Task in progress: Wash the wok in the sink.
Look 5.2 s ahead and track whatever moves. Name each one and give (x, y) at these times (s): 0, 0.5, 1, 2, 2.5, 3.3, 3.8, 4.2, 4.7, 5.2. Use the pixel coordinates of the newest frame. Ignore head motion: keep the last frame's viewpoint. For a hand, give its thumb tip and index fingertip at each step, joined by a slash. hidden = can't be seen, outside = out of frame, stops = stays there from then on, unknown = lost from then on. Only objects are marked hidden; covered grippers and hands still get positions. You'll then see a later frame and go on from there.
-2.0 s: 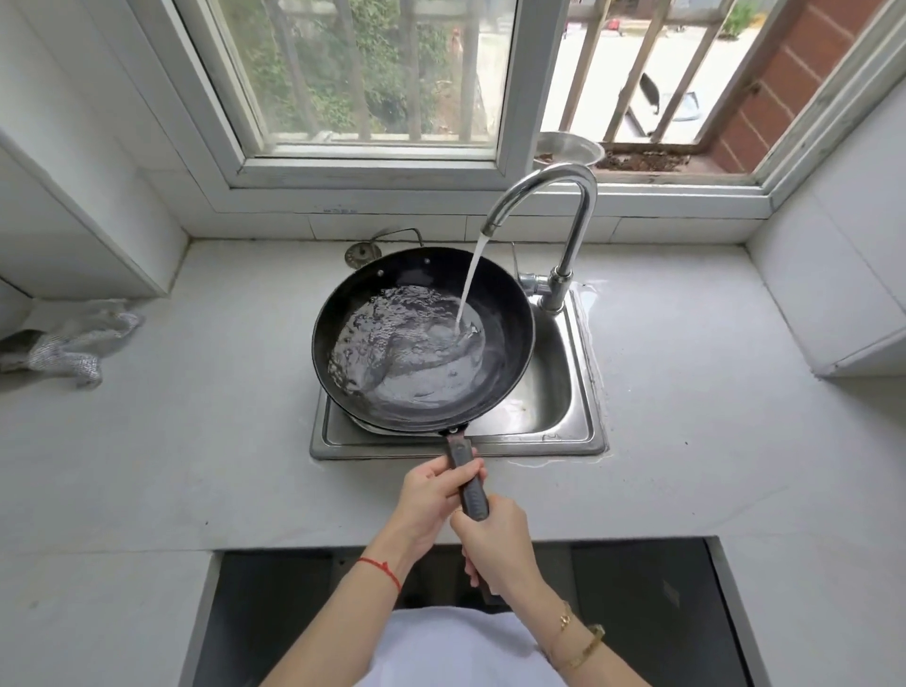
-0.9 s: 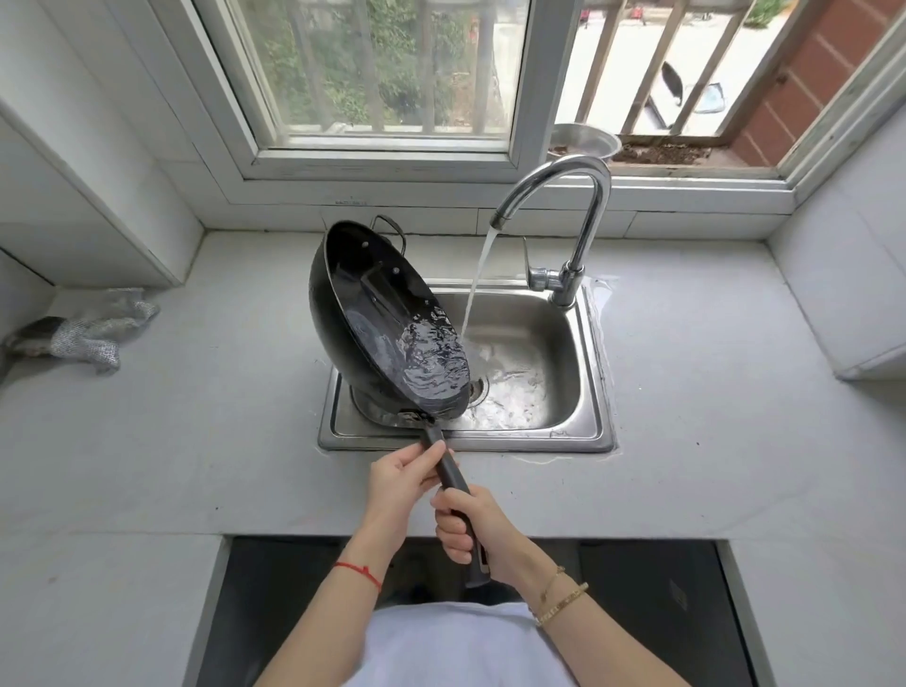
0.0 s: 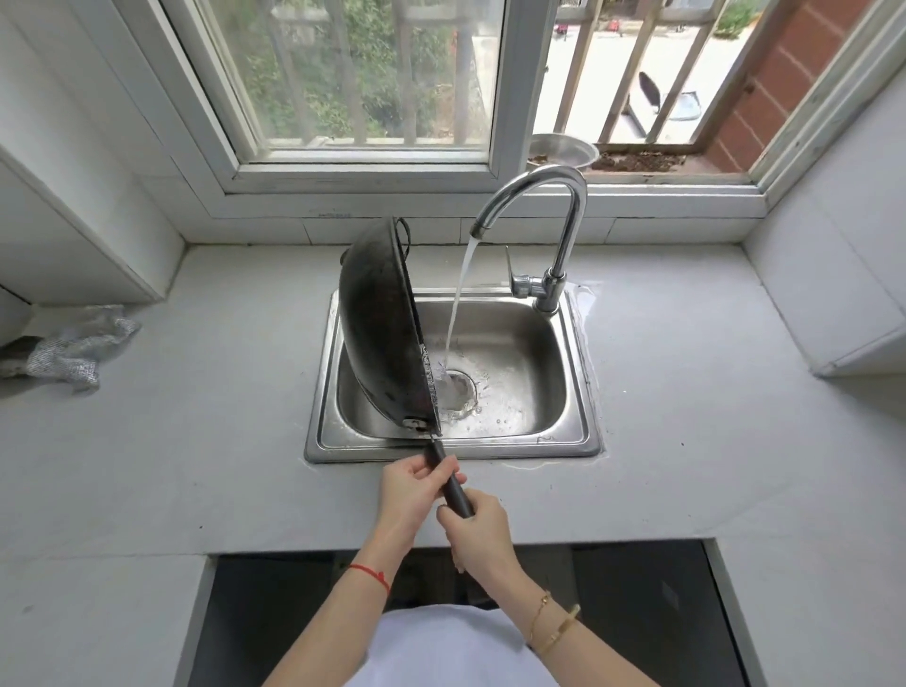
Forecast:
left hand: (454, 461)/(453, 465) (452, 453)/(442, 451) (455, 457)/(460, 457) (470, 453)/(468, 447) (465, 423)/(465, 423) (465, 425)/(463, 422) (465, 434)/(464, 430) (468, 440)/(467, 436) stops
right hand: (444, 514)/(446, 520) (424, 510)/(436, 512) (433, 502)/(439, 516) (452, 488)/(454, 498) (447, 454)/(451, 470) (448, 457)/(450, 468) (448, 469)/(451, 475) (453, 474)/(453, 483) (450, 478)/(452, 483) (447, 481)/(449, 492)

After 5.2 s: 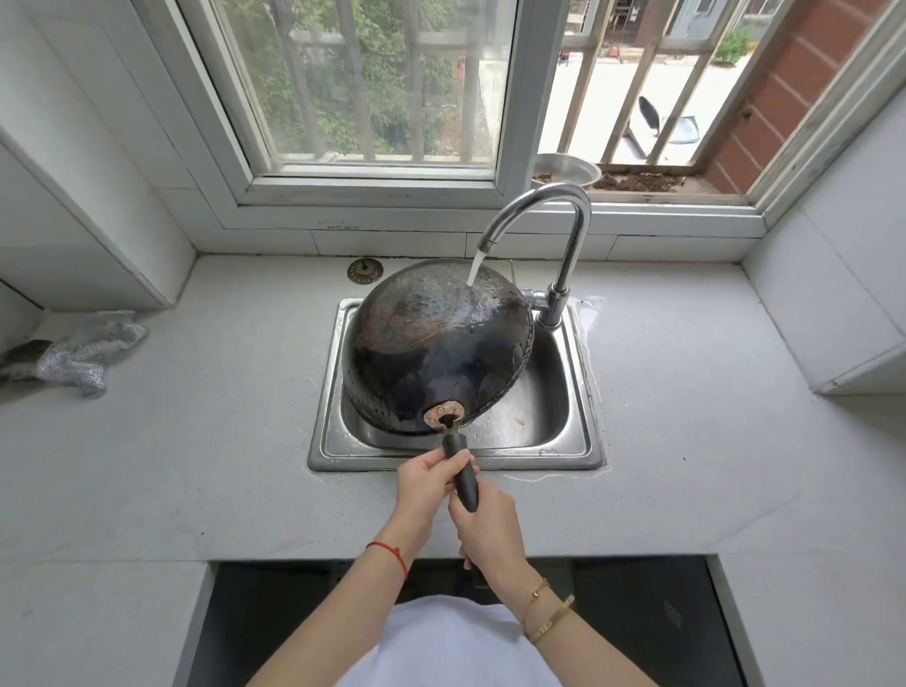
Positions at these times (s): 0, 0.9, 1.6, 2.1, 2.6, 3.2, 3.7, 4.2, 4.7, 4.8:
left hand: (468, 455)/(469, 452) (472, 461)/(471, 457) (473, 462)/(470, 458) (473, 461)/(471, 455) (472, 462)/(470, 456) (463, 450)/(470, 450) (447, 455)/(461, 449) (471, 468)/(469, 459) (492, 478)/(495, 475) (484, 477)/(490, 475)
right hand: (450, 491)/(453, 501) (455, 495)/(457, 502) (456, 496)/(458, 499) (458, 497)/(461, 503) (457, 497)/(460, 504) (435, 491)/(453, 510) (437, 503)/(445, 519) (446, 503)/(452, 526) (466, 504)/(471, 520) (456, 507)/(460, 521)

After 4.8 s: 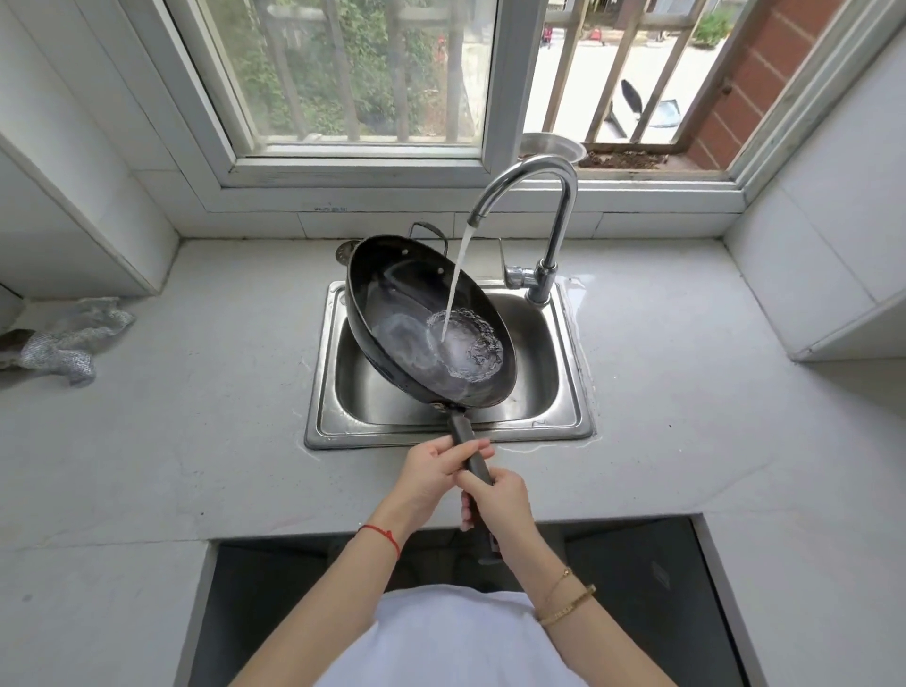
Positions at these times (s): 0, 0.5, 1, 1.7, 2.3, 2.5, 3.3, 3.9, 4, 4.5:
left hand: (480, 445)/(486, 443) (478, 456)/(477, 454) (469, 456)/(476, 451) (464, 451)/(464, 454) (464, 458)/(468, 447) (464, 454)/(464, 442) (465, 456)/(470, 444) (462, 466)/(465, 461) stops
right hand: (454, 475)/(458, 488) (447, 488)/(446, 499) (446, 490)/(446, 503) (434, 486)/(437, 503) (441, 494)/(447, 509) (439, 490)/(445, 504) (449, 492)/(453, 507) (440, 502)/(442, 517) stops

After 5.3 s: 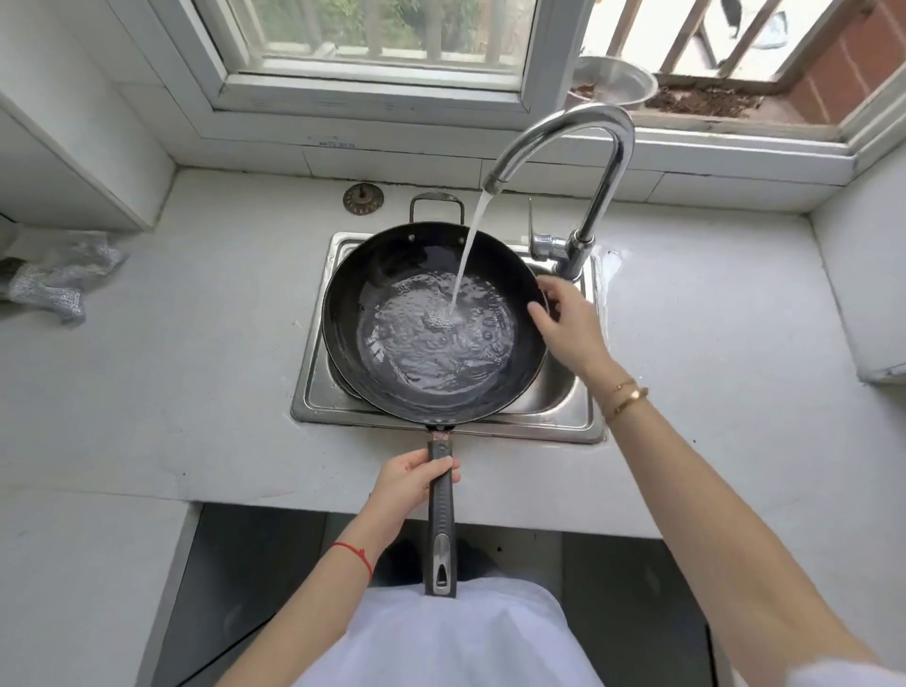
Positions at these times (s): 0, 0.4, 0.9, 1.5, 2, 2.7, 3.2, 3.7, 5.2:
chrome faucet lever: (532, 231) (530, 215) (539, 212) (524, 243) stops
left hand: (451, 461)/(456, 461) (451, 460)/(454, 458) (453, 460)/(456, 455) (449, 462)/(454, 461) (450, 467)/(454, 465) (453, 479)/(466, 468) (444, 473)/(450, 473) (454, 473)/(463, 467) (419, 450)/(424, 446)
right hand: (532, 306)/(537, 283) (520, 231)/(525, 199) (521, 244)/(533, 214) (432, 504)/(449, 500) (421, 495)/(417, 511) (431, 513)/(424, 533) (422, 517)/(417, 532) (437, 514)/(430, 527) (403, 487)/(411, 505)

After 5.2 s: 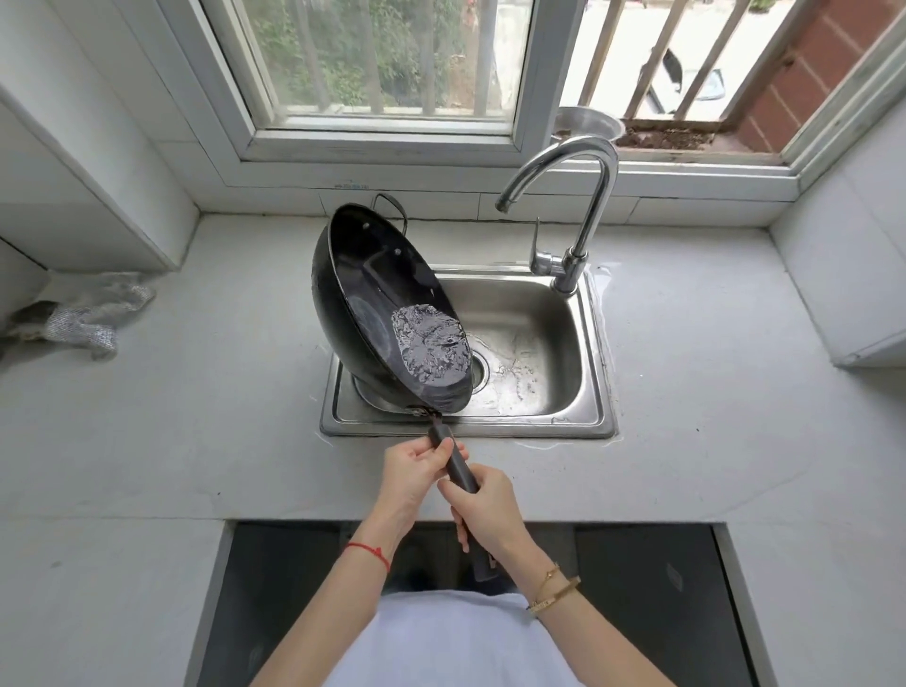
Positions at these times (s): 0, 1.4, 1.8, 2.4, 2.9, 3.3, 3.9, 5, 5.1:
left hand: (452, 444)/(454, 443) (478, 440)/(471, 439) (473, 439)/(481, 439) (484, 451)/(492, 451) (482, 448)/(490, 448) (452, 440)/(461, 436) (403, 385)/(425, 381) (425, 424)/(429, 401) (429, 431)/(433, 408)
right hand: (441, 479)/(450, 495) (448, 482)/(455, 492) (445, 483)/(454, 494) (463, 487)/(464, 504) (460, 481)/(461, 499) (441, 476)/(442, 492) (391, 446)/(401, 456) (399, 464)/(409, 481) (404, 473)/(416, 489)

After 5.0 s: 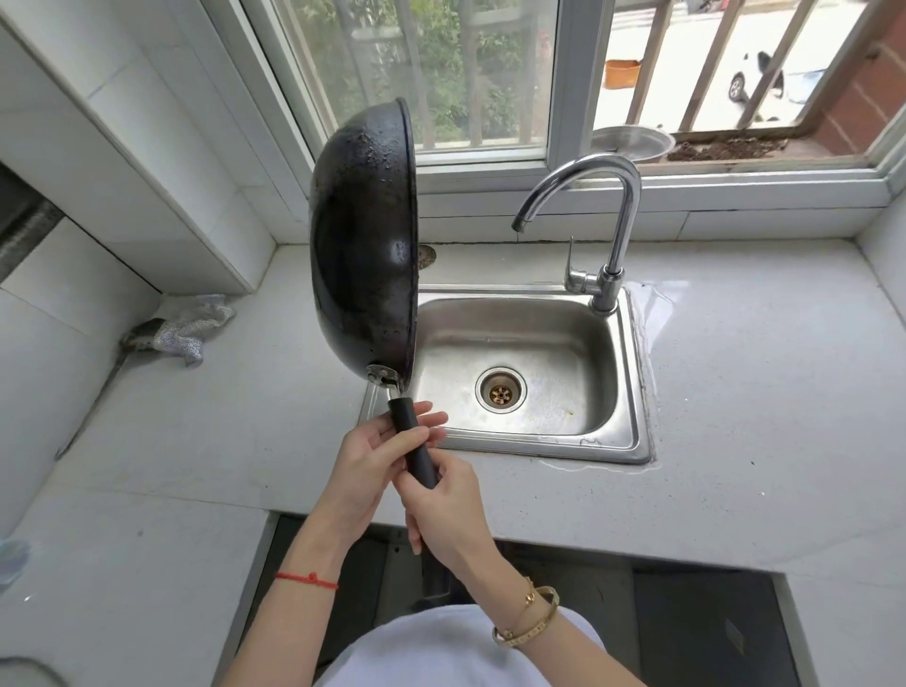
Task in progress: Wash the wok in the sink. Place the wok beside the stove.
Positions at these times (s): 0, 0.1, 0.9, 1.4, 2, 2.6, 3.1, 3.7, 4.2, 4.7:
left hand: (423, 429)/(430, 408) (427, 436)/(435, 415) (451, 443)/(456, 418) (468, 447)/(469, 420) (421, 454)/(427, 439) (357, 549)/(384, 521) outside outside outside outside
right hand: (396, 465)/(401, 480) (401, 474)/(407, 489) (428, 479)/(434, 498) (448, 488)/(457, 507) (399, 494)/(408, 500) (319, 600)/(321, 599) outside outside outside outside

